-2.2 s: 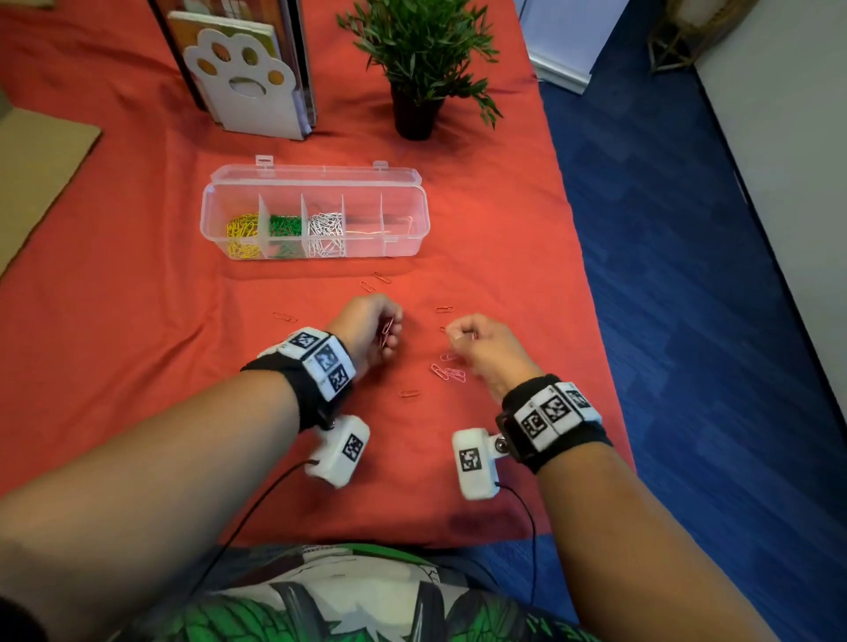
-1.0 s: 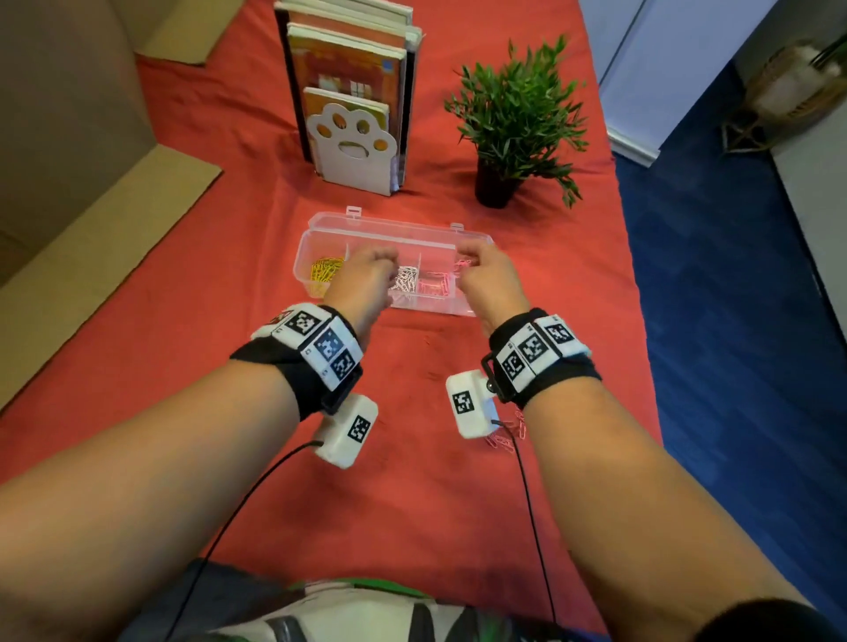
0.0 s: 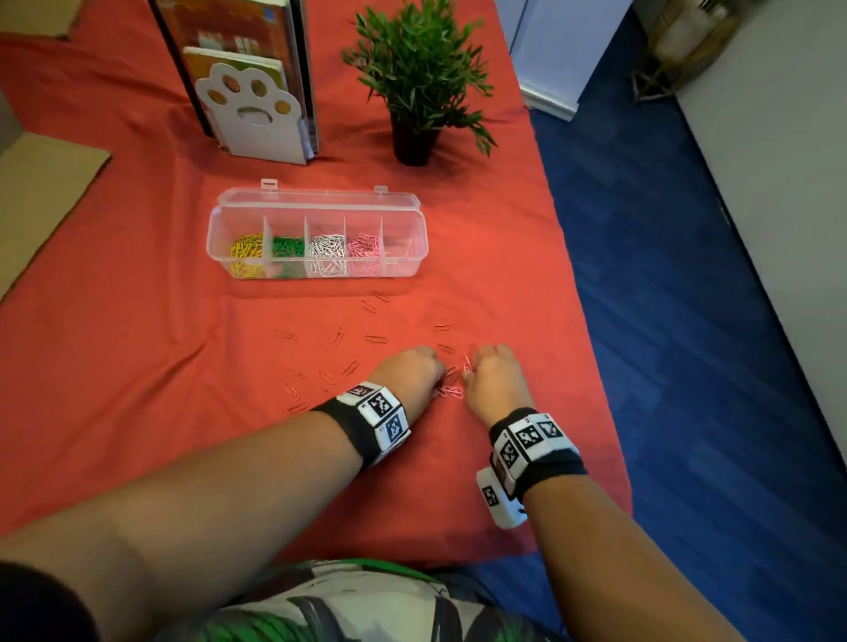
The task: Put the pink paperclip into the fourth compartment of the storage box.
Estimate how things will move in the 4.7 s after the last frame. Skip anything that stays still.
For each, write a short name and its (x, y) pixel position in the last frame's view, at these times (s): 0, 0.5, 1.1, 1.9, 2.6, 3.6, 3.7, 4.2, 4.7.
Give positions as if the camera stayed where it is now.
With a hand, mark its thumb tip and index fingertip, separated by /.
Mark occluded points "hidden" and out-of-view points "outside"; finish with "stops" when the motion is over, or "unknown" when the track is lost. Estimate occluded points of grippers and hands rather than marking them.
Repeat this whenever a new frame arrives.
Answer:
few pink paperclips: (467, 365) (460, 356) (475, 357) hidden hidden (508, 328) hidden hidden hidden
left hand: (437, 385)/(435, 381) (407, 354)/(422, 346) (434, 350)/(450, 342) (419, 327)/(435, 318) (431, 362)/(429, 361) (446, 368)/(446, 360) (443, 365)/(442, 364) (317, 315)/(329, 300) (272, 311)/(282, 299)
right hand: (466, 374)/(475, 362) (474, 354)/(464, 344) (480, 360)/(476, 342) (452, 392)/(460, 380) (465, 381)/(460, 384) (504, 316)/(493, 309) (492, 303)/(482, 301) (385, 239)/(369, 242) (368, 240)/(363, 252)

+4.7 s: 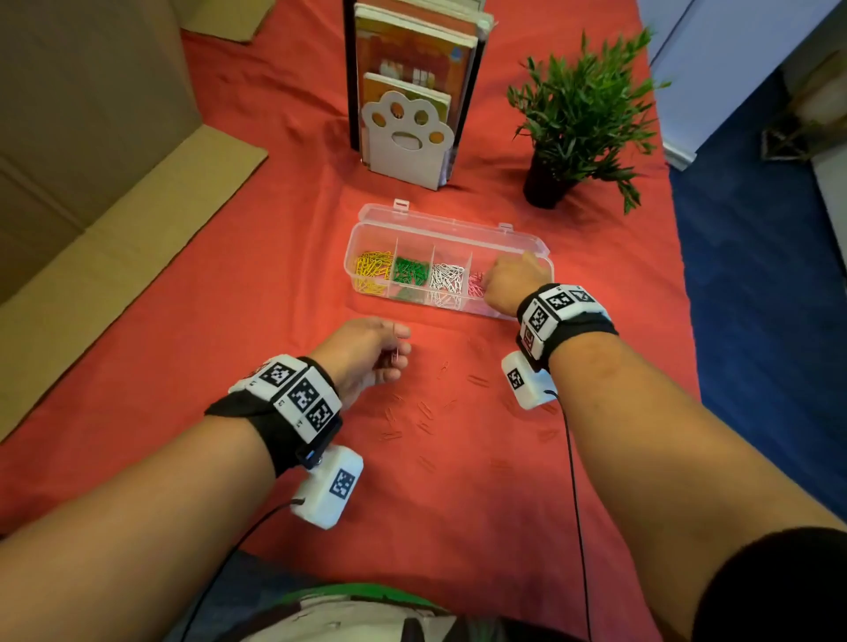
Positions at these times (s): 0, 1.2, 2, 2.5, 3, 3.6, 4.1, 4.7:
small bunch of pink paperclips: hidden hidden hidden hidden hidden hidden (451, 297) (488, 306)
left hand: (397, 339)/(411, 331) (402, 279)/(407, 276) (399, 281)/(404, 282) (399, 284)/(404, 285) (399, 292)/(404, 290) (400, 290)/(405, 288) (433, 258)/(473, 278) (493, 229)/(510, 256)
right hand: (493, 282)/(482, 291) (499, 285)/(482, 287) (496, 293)/(480, 297) (494, 280)/(492, 285) (490, 293)/(485, 294) (497, 287)/(499, 292) (560, 281)/(550, 286) (562, 300)/(551, 282)

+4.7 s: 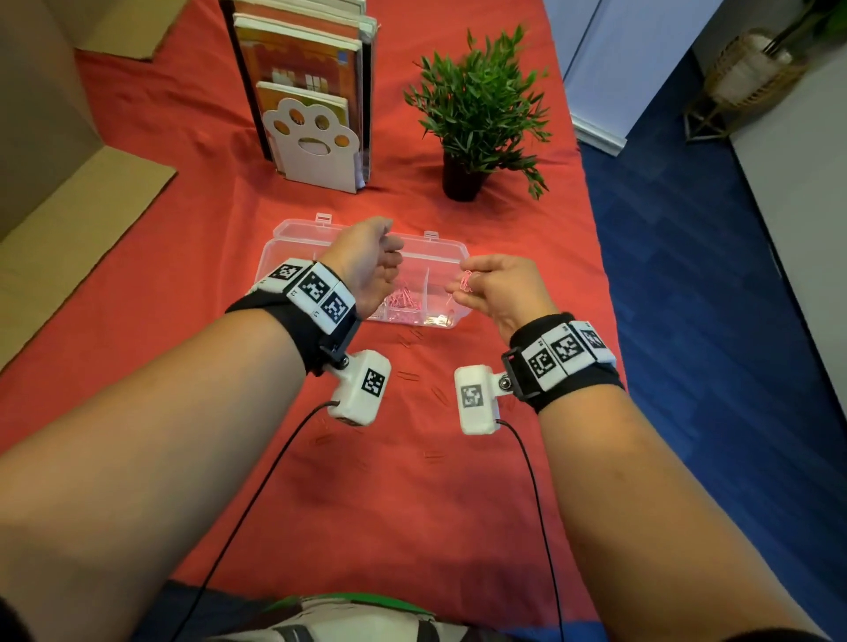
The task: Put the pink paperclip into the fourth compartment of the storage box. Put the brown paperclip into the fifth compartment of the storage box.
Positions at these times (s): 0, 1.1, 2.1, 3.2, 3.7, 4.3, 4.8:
left hand: (392, 224)/(414, 249) (301, 341)/(308, 330) (297, 370)/(303, 371) (320, 423)/(314, 412) (327, 418)/(319, 408) (304, 387)/(310, 399) (315, 399)/(313, 408)
right hand: (471, 287)/(460, 270) (436, 331)/(438, 336) (433, 359)/(424, 360) (394, 383)/(379, 385) (387, 398)/(381, 386) (362, 401)/(361, 400) (382, 407)/(375, 426)

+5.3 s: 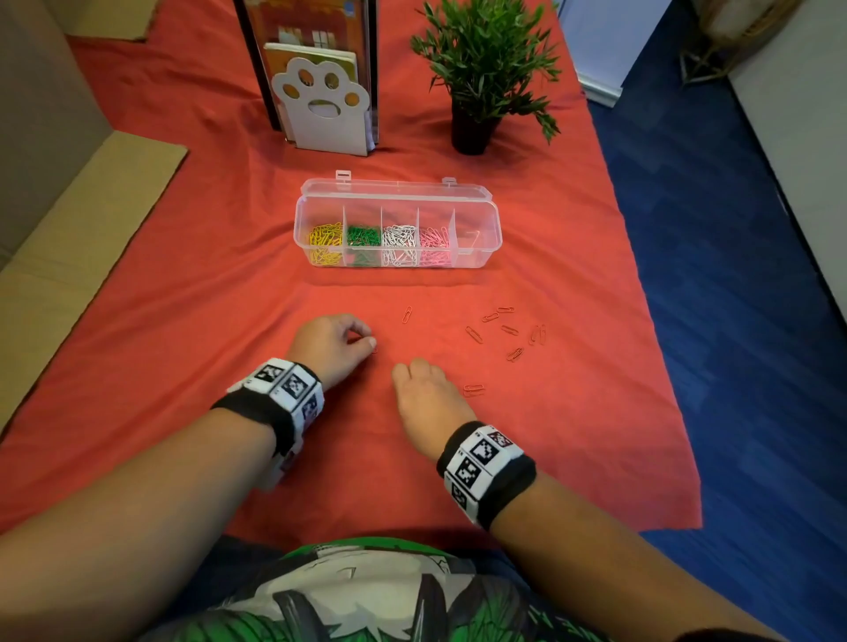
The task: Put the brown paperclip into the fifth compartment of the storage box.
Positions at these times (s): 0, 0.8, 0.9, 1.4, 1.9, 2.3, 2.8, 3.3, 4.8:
bunch of brown paperclips: hidden (379, 331) (382, 331) (397, 333) (411, 335) (423, 337) (439, 339) (455, 342) hidden
bunch of brown paperclips: (461, 379) (494, 378) (496, 378) (504, 380) (512, 381) (517, 376) hidden hidden (567, 331)
left hand: (371, 339)/(370, 340) (388, 314)/(403, 316) (402, 300)/(405, 318) (410, 305)/(403, 306) (404, 316)/(390, 317) (422, 318)/(444, 320) (483, 338)/(485, 329) (469, 327)/(474, 333) (488, 386)/(475, 382)
right hand: (411, 386)/(400, 380) (487, 344)/(480, 350) (490, 356)/(483, 356) (485, 379)/(474, 383) (492, 358)/(491, 361) (503, 363)/(491, 363) (523, 342)/(540, 350) (535, 338)/(539, 339) (560, 325)/(559, 318)

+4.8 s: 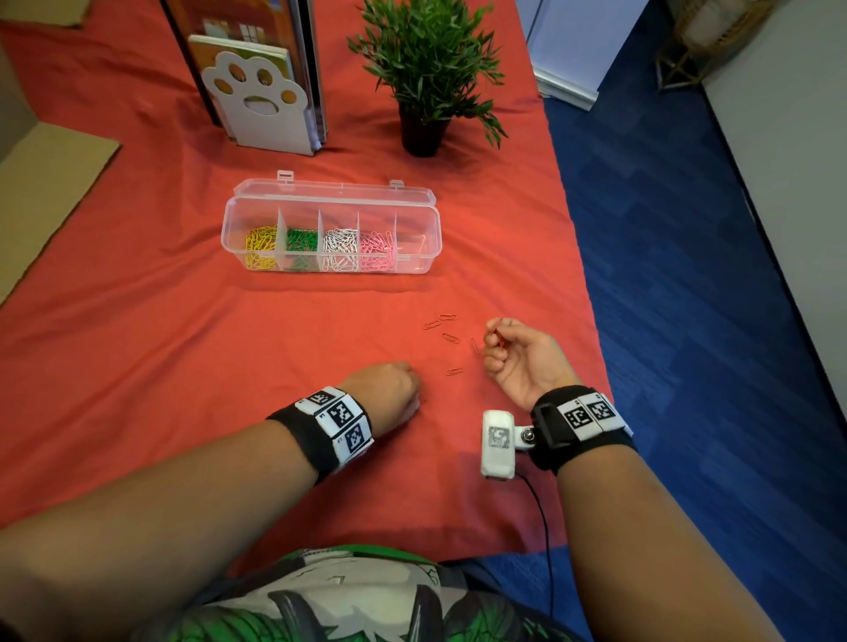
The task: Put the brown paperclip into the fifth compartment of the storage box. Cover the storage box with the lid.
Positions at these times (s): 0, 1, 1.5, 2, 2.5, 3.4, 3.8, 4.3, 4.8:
bunch of brown paperclips: hidden hidden (407, 330) hidden hidden (410, 237) (405, 251) stops
bunch of brown paperclips: (500, 340) (490, 325) (484, 317) hidden hidden hidden hidden hidden hidden
left hand: (421, 396)/(411, 391) (431, 323)/(429, 318) (417, 300)/(427, 312) (452, 361)/(446, 359) (387, 337)/(384, 331) (417, 212)/(416, 206) (279, 208)/(275, 176) (239, 211)/(239, 203) (221, 229)/(219, 230)
right hand: (494, 335)/(491, 328) (486, 343)/(484, 332) (480, 293)/(476, 297) (447, 333)/(451, 310) (450, 319)/(446, 325) (445, 313)/(447, 306) (435, 222)/(436, 229) (409, 217)/(405, 211) (426, 233)/(408, 191)

